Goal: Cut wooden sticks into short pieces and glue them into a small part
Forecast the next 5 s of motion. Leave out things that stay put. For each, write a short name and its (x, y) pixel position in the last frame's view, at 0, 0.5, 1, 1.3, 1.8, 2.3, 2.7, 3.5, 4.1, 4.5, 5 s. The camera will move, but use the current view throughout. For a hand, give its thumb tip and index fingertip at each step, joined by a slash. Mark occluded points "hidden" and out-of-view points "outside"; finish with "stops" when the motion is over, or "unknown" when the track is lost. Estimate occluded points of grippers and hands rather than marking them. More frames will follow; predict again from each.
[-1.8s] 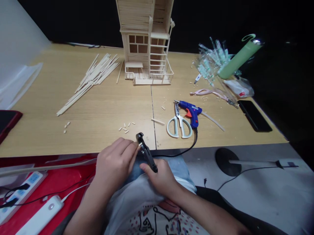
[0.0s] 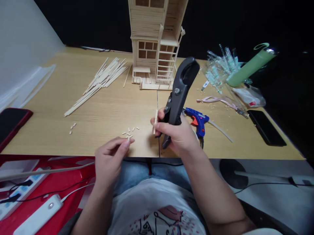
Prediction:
black cutting pliers: (177, 101) (172, 116) (172, 118) (175, 117) (173, 124) (175, 121) (176, 120) (154, 150) (168, 156) (166, 157) (185, 141)
thin wooden stick: (156, 121) (148, 133) (149, 132) (148, 132) (153, 133) (152, 131) (152, 132) (153, 134) (171, 143) (169, 145) (190, 94)
short wooden piece: (129, 138) (143, 141) (144, 142) (144, 141) (147, 142) (144, 141) (143, 140) hidden hidden hidden (131, 136)
left hand: (129, 141)/(131, 141) (142, 144)/(142, 148) (145, 144)/(145, 147) (144, 143)/(145, 146) (146, 145)/(148, 145) (144, 143)/(146, 144) (142, 142)/(143, 143) (141, 144)/(143, 142) (160, 148)/(159, 148) (159, 149)/(159, 150) (131, 139)/(131, 140)
right hand: (154, 125)/(163, 119) (144, 140)/(156, 132) (145, 139)/(157, 133) (146, 139)/(157, 133) (148, 138)/(157, 133) (147, 139)/(157, 133) (147, 134)/(156, 134) (146, 168)/(156, 169) (161, 165)/(160, 168) (159, 164)/(158, 169) (178, 150)/(184, 147)

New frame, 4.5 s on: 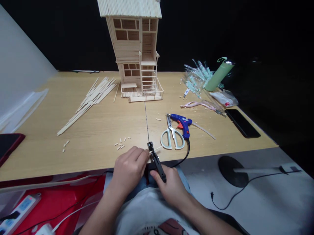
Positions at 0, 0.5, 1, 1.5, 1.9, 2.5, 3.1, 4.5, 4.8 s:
black cutting pliers: (156, 161) (170, 143) (173, 99) (180, 102) stops
thin wooden stick: (158, 149) (169, 103) hidden hidden hidden hidden hidden hidden hidden
short wooden piece: hidden (122, 146) (112, 137) (110, 136) (93, 136) (118, 136) (124, 135) stops
left hand: (148, 154)/(148, 156) (122, 149)/(122, 149) (112, 138)/(112, 140) (108, 136)/(110, 140) (93, 138)/(94, 138) (116, 136)/(116, 141) (122, 134)/(121, 139) (121, 137)/(121, 142) (122, 136)/(120, 142)
right hand: (151, 169)/(151, 175) (166, 153)/(171, 149) (170, 108)/(176, 101) (170, 105)/(176, 97) (110, 152)/(104, 136) (126, 124)/(124, 118) (132, 128)/(131, 132) (133, 136)/(131, 139) (129, 136)/(128, 139)

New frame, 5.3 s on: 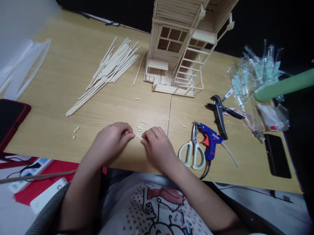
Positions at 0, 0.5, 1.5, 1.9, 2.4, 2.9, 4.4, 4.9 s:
left hand: (134, 134)/(132, 136) (137, 135)/(138, 136) (139, 138)/(140, 135) (136, 137)/(138, 135) (134, 135)/(136, 131) (135, 135)/(138, 134) (142, 159)/(134, 138) (141, 161)/(134, 139)
right hand: (143, 138)/(142, 139) (141, 137)/(142, 140) (145, 131)/(141, 133) (144, 130)/(140, 133) (143, 130)/(139, 133) (144, 130)/(138, 134) (145, 150)/(144, 133) (145, 154)/(143, 136)

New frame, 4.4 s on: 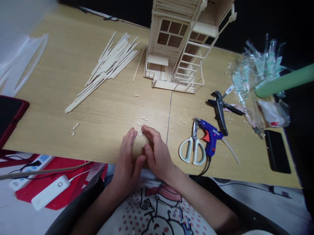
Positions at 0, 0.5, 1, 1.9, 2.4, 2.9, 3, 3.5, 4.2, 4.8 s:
short wooden piece: (139, 124) (139, 124) (139, 124) (139, 124) (139, 124) (139, 125) (140, 125) (131, 131) (140, 139) (140, 136)
left hand: (142, 155)/(134, 133) (142, 157)/(134, 134) (142, 158)/(134, 135) (136, 152)/(129, 131) (134, 141)/(134, 126) (137, 124)/(139, 124) (137, 124)/(138, 125) (130, 129)/(130, 131) (137, 138)/(137, 139) (138, 136)/(137, 137)
right hand: (145, 146)/(144, 128) (145, 150)/(143, 132) (145, 151)/(143, 133) (146, 152)/(145, 136) (147, 151)/(144, 136) (147, 134)/(144, 133) (146, 134)/(142, 135) (142, 136)/(139, 138) (150, 134)/(147, 136) (143, 135)/(144, 138)

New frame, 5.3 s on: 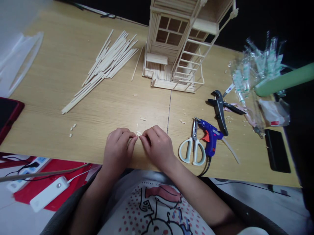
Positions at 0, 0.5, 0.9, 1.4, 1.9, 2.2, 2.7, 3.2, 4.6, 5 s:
short wooden piece: (145, 120) (145, 120) (145, 120) (145, 120) (146, 120) (145, 125) (141, 138) stops
left hand: (136, 137)/(135, 138) (135, 136)/(135, 137) (133, 126)/(133, 127) (136, 125)/(138, 126) (136, 127)/(138, 128) (136, 127)/(139, 128) (136, 126)/(139, 128) (135, 126)/(139, 129) (133, 131)/(136, 129) (132, 131)/(136, 129)
right hand: (142, 135)/(143, 138) (141, 135)/(142, 138) (147, 134)/(146, 137) (149, 121)/(148, 121) (149, 120)/(149, 121) (149, 125)/(148, 126) (145, 136)/(143, 137) (140, 138)/(143, 138) (143, 132)/(143, 122) (146, 118)/(142, 119)

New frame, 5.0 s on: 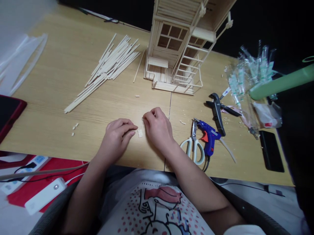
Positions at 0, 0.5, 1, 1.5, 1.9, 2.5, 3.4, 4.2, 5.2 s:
short wooden piece: (143, 118) (141, 141) (140, 140) (141, 138) stops
left hand: (134, 130)/(138, 129) (130, 135)/(133, 135) (135, 140)/(135, 142) (138, 138)/(137, 139) (138, 138)/(138, 139) (137, 138)/(137, 138) (137, 137)/(137, 139) (134, 135)/(135, 135) (135, 129)/(138, 129)
right hand: (147, 119)/(143, 119) (145, 139)/(143, 141) (145, 138)/(144, 141) (143, 137)/(145, 139) (144, 137)/(145, 139) (144, 137)/(144, 137) (144, 137)/(144, 137) (142, 142)/(142, 144) (148, 132)/(141, 130)

